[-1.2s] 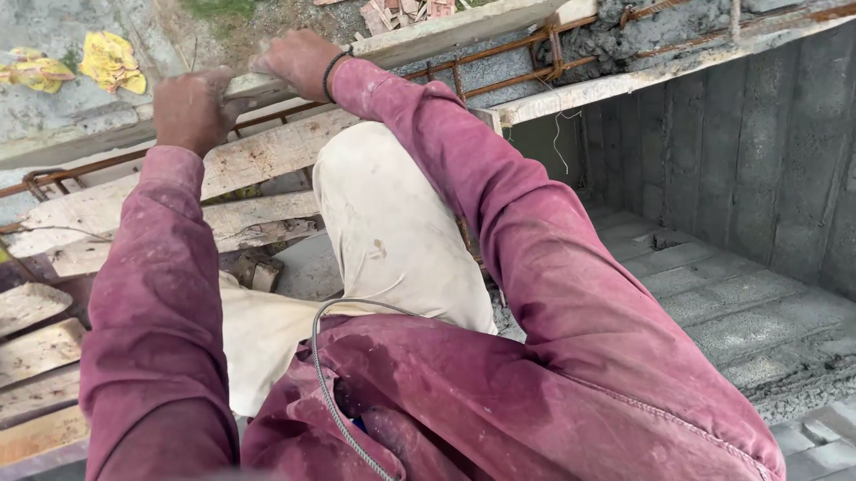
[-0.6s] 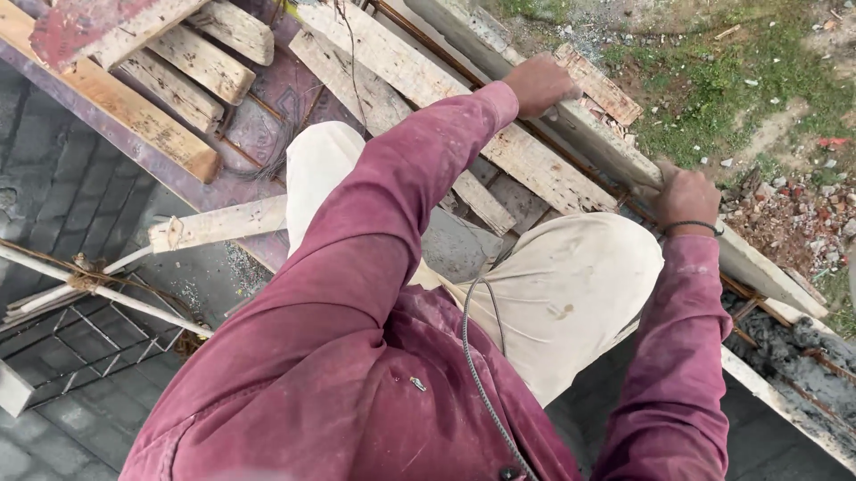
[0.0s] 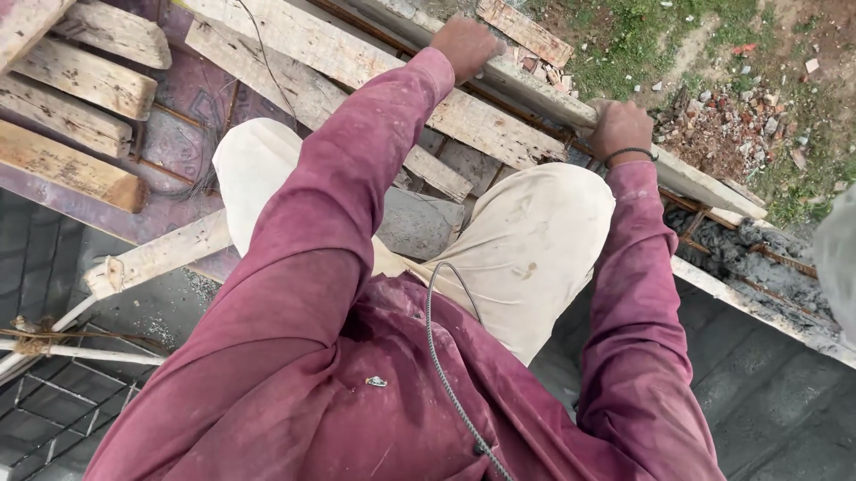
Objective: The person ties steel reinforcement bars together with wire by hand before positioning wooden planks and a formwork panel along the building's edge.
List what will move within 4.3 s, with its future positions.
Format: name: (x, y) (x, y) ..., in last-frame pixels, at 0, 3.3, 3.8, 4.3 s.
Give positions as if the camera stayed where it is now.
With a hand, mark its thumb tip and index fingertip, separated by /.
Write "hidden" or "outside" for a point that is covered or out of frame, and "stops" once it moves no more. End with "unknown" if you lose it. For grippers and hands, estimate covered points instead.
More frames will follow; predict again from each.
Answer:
long grey wooden plank: (542, 96) (790, 56) (734, 94) outside
left hand: (482, 65)/(495, 52) (589, 34)/(582, 64) (630, 5)/(621, 36) outside
right hand: (580, 130)/(593, 114) (806, 35)/outside unknown

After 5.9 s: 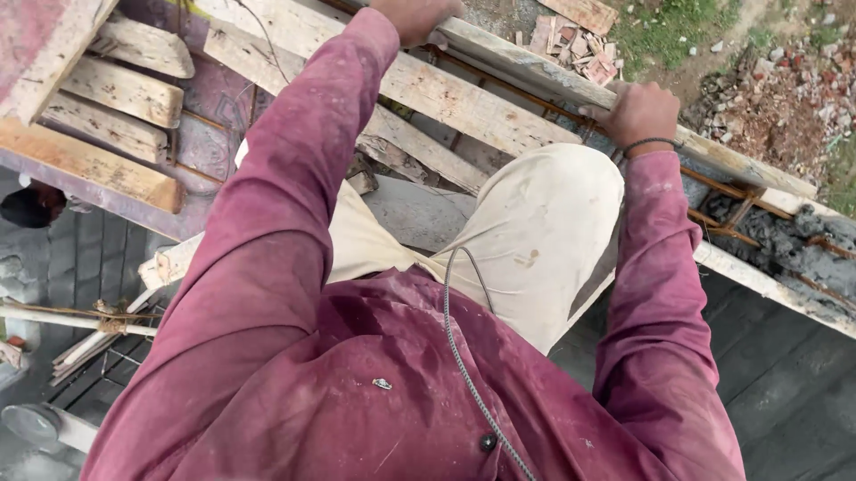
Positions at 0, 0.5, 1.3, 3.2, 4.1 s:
long grey wooden plank: (538, 72) (524, 73) (495, 72) (545, 42) (475, 26)
left hand: (444, 42)/(450, 19) (467, 26)/(464, 26) (423, 59)/(412, 36) (497, 31)/(517, 40) (605, 22)/(613, 16)
right hand: (579, 115)/(614, 99) (579, 133)/(625, 127) (552, 109)/(578, 96) (593, 92)/(623, 89) unknown

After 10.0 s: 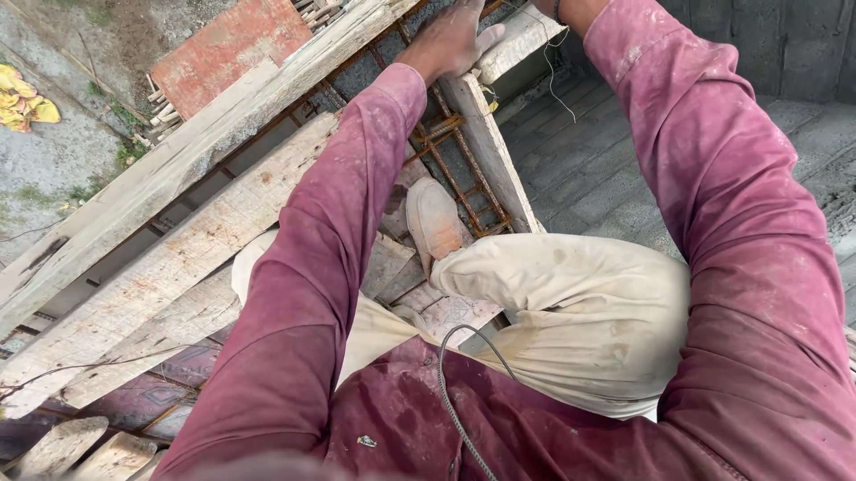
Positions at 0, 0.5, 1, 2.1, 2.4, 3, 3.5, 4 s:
thin tie wire: (552, 80) (552, 80) (552, 80) outside outside (601, 4) (606, 8) (590, 23)
left hand: (500, 32)/outside (491, 21)/outside (464, 21)/outside outside outside outside outside outside

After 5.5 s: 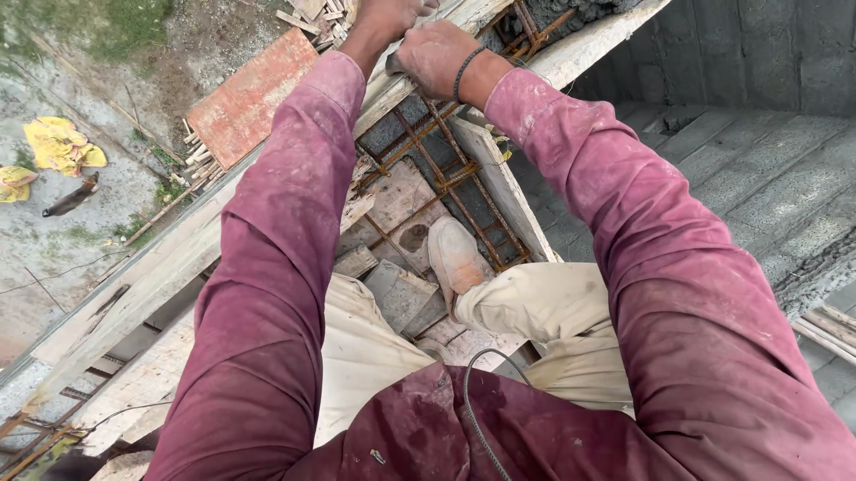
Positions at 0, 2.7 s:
thin tie wire: (508, 144) (546, 98)
left hand: (427, 0)/(427, 5) outside

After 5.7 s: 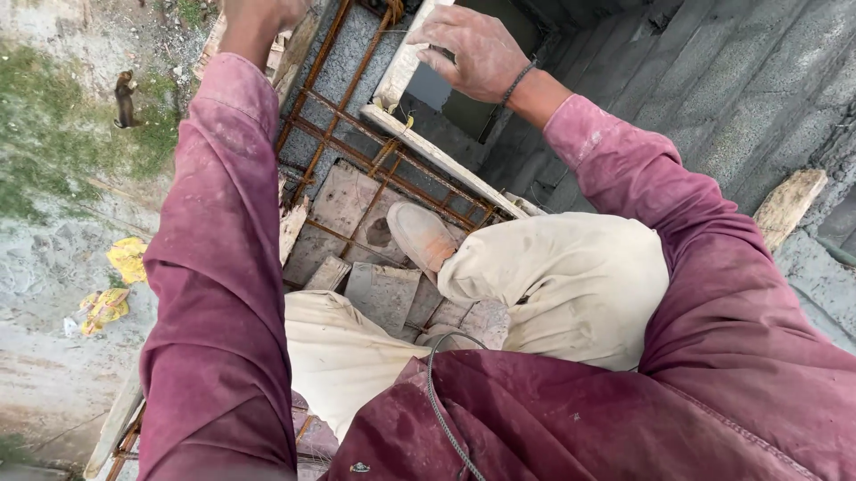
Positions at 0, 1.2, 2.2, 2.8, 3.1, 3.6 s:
thin tie wire: (417, 67) (444, 37) (476, 28) (517, 40) (518, 38) (513, 34)
left hand: outside/(307, 14) outside outside outside outside outside
right hand: (425, 52)/(416, 39) (464, 42)/(456, 34) (491, 32)/(486, 25) (532, 26)/(526, 20) (547, 13)/(541, 9) (541, 22)/(537, 15)

